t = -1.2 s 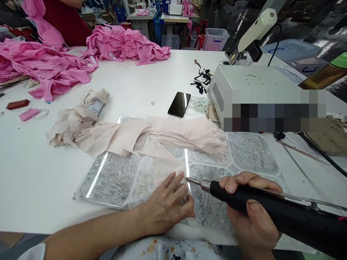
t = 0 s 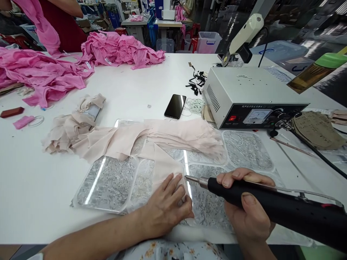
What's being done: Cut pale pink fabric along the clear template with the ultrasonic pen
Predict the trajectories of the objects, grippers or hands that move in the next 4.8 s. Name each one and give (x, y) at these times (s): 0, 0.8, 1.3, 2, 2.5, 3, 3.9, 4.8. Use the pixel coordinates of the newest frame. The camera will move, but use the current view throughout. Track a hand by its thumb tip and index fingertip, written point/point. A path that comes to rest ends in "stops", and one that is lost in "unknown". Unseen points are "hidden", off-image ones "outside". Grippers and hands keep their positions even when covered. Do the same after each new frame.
black ultrasonic cutting pen: (273, 205) (273, 204) (271, 204) (269, 204) (276, 206) (306, 249) (308, 242) outside
pale pink fabric piece: (166, 170) (165, 170) (165, 170) (165, 169) (166, 169) (178, 187) (172, 190) (169, 211)
left hand: (194, 212)/(189, 200) (195, 211)/(189, 200) (194, 212)/(188, 199) (194, 211)/(188, 199) (193, 211)/(188, 200) (171, 177)/(184, 177) (169, 178)/(165, 175) (192, 189)/(189, 194)
right hand: (243, 191)/(247, 184) (242, 189)/(247, 181) (239, 188)/(245, 180) (238, 188)/(242, 180) (246, 189)/(250, 182) (292, 239)/(283, 219) (291, 232)/(286, 216) outside/(315, 249)

